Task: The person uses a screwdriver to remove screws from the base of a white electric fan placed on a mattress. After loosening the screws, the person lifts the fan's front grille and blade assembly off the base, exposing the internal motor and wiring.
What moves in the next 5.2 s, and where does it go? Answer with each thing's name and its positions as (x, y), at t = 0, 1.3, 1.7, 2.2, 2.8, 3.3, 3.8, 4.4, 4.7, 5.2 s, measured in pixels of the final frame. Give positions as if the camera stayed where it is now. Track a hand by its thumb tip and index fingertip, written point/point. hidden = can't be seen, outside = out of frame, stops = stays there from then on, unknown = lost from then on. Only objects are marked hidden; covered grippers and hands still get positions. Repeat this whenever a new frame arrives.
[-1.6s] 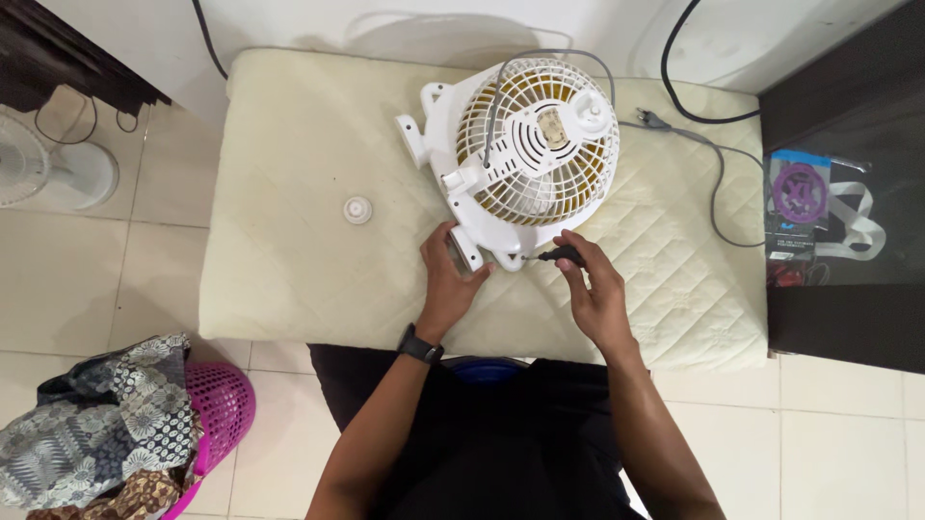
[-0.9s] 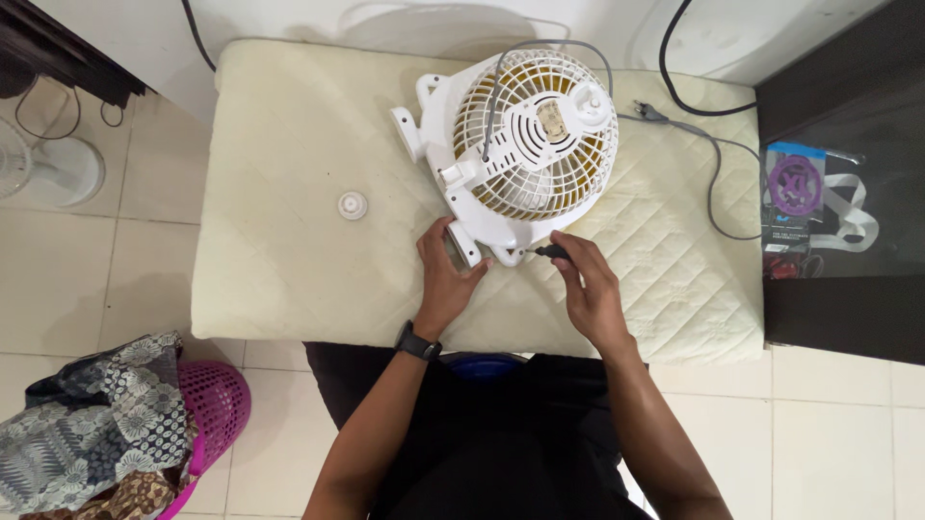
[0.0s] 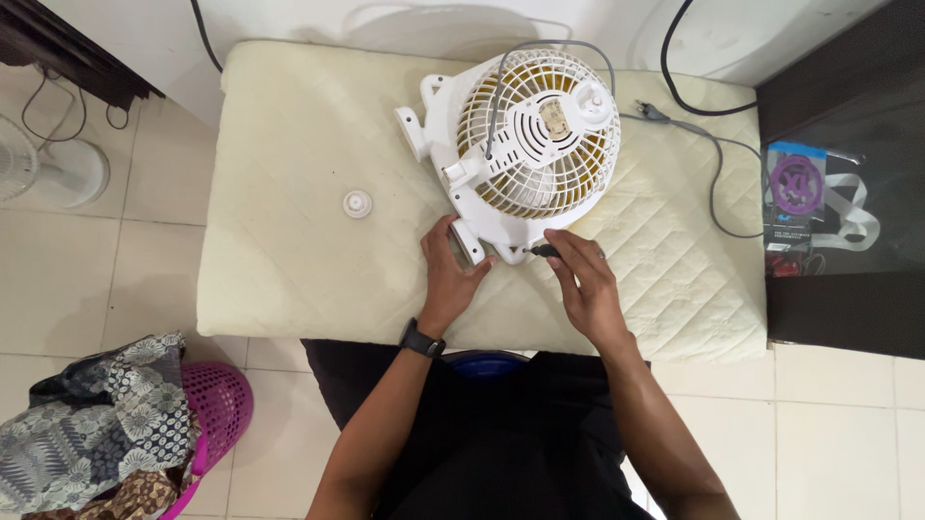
white electric fan: (523, 150) (520, 147) (519, 151) (520, 149) (546, 162) (663, 174) (630, 171) stops
black-handled screwdriver: (543, 251) (546, 248) (544, 250) (551, 243) (675, 271) (765, 304) (742, 312) (701, 285) stops
left hand: (495, 260)/(452, 214) (495, 262)/(451, 215) (494, 262)/(450, 216) (494, 265)/(450, 216) (582, 292)/(552, 264) (683, 318)/(672, 271) (542, 164)/(529, 146) (540, 171)/(532, 150) stops
right hand: (551, 259)/(549, 233) (548, 254)/(549, 231) (542, 261)/(544, 230) (555, 250)/(555, 218) (686, 273)/(691, 261) (782, 309)/(787, 300) (770, 324)/(770, 312) (697, 298)/(713, 273) (705, 302)/(713, 275) (691, 302)/(715, 293)

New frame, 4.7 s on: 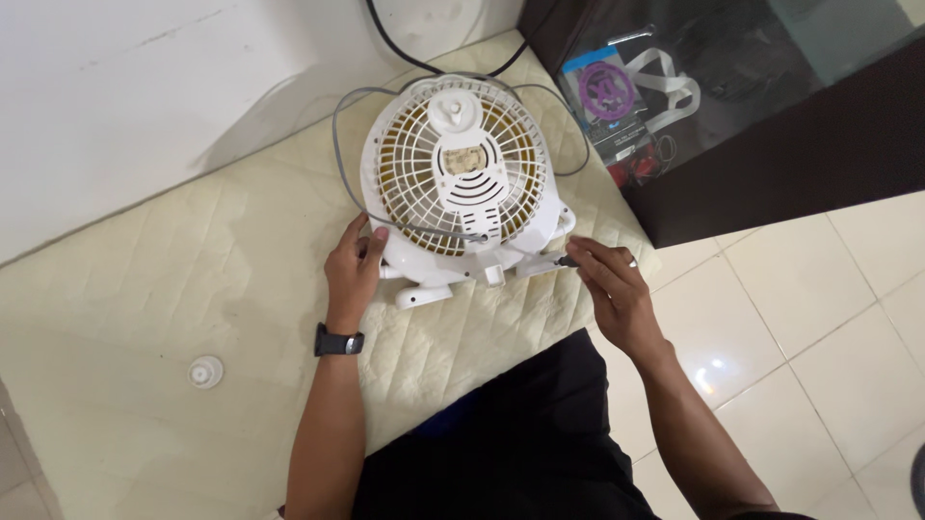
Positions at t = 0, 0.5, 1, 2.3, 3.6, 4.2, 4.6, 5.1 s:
right hand: (583, 273)/(572, 248) (573, 277)/(585, 260) (586, 264)/(585, 253) (565, 272)/(577, 263) stops

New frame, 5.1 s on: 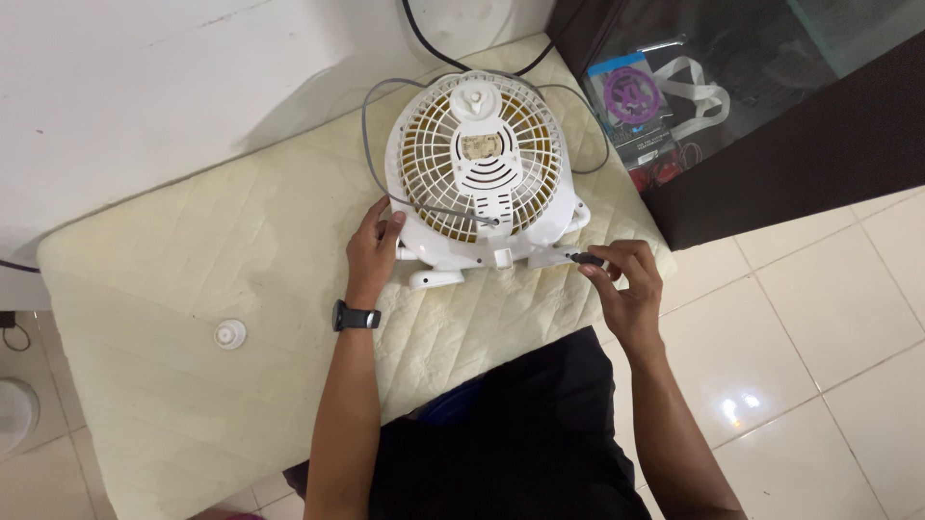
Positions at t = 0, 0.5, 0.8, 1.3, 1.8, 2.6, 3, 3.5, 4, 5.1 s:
black-handled screwdriver: (587, 259) (584, 259) (586, 257) (587, 250) (586, 254) (624, 205) (617, 202) (605, 190) (607, 209) (520, 247)
left hand: (402, 214)/(388, 197) (400, 215)/(386, 199) (398, 214)/(385, 199) (398, 215)/(384, 198) (394, 214)/(392, 203) (393, 214)/(398, 216) stops
right hand: (580, 264)/(591, 247) (593, 268)/(591, 249) (584, 265)/(589, 239) (573, 253)/(583, 239) (577, 265)/(578, 235) (622, 210)/(631, 192) (611, 207)/(622, 183) (594, 193)/(599, 172) (601, 211)/(618, 193) (527, 249)/(521, 235)

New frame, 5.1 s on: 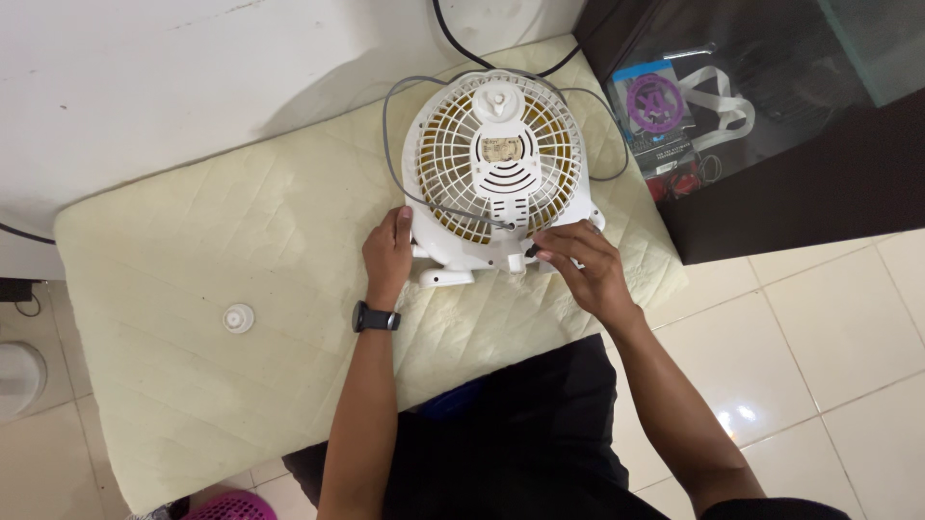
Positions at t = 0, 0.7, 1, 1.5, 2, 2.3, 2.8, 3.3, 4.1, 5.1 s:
black-handled screwdriver: (535, 250) (538, 252) (533, 257) (534, 252) (544, 254) (560, 262) (494, 267) (492, 265) (490, 272) (494, 263)
right hand: (541, 252)/(537, 238) (553, 260)/(543, 240) (539, 268)/(531, 254) (536, 259)/(537, 248) (537, 266)/(545, 242) (571, 276)/(585, 258) (496, 276)/(494, 255) (494, 277)/(490, 254) (492, 287)/(484, 260) (498, 272)/(499, 259)

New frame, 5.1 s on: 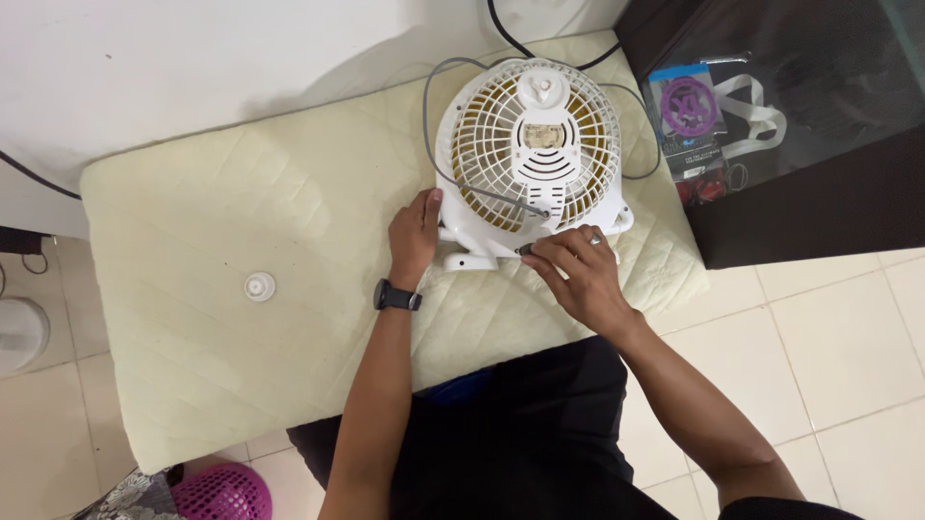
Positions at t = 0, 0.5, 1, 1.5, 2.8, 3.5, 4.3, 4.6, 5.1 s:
black-handled screwdriver: (525, 250) (525, 256) (527, 252) (532, 254) (479, 262) (466, 265) stops
right hand: (527, 259)/(532, 246) (523, 269)/(527, 249) (527, 266)/(533, 248) (526, 266)/(542, 252) (486, 274)/(489, 253) (463, 280)/(460, 264) (461, 284)/(469, 259) (457, 282)/(467, 258) (454, 286)/(448, 246)

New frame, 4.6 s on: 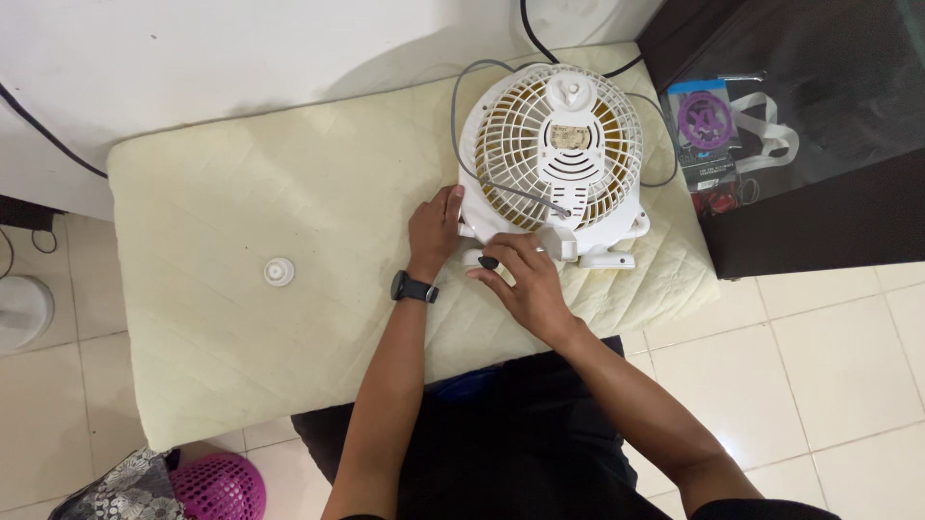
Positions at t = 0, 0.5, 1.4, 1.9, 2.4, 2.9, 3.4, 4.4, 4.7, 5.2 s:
black-handled screwdriver: (488, 261) (486, 264) (485, 266) (489, 263) (485, 264) (486, 265) (486, 268) (489, 271) (515, 274) (595, 272)
left hand: (457, 191)/(461, 191) (457, 191)/(461, 190) (458, 190)/(460, 190) (457, 192)/(461, 192) (456, 191)/(460, 192) (456, 192)/(458, 192) (455, 193)/(459, 193) (458, 192)/(462, 193) (457, 192)/(461, 193) (474, 219)/(463, 233)
right hand: (473, 274)/(486, 250) (470, 278)/(468, 238) (472, 280)/(492, 258) (476, 274)/(489, 252) (484, 277)/(482, 252) (486, 277)/(477, 251) (482, 281)/(474, 259) (471, 285)/(482, 259) (503, 282)/(518, 264) (562, 262)/(594, 247)

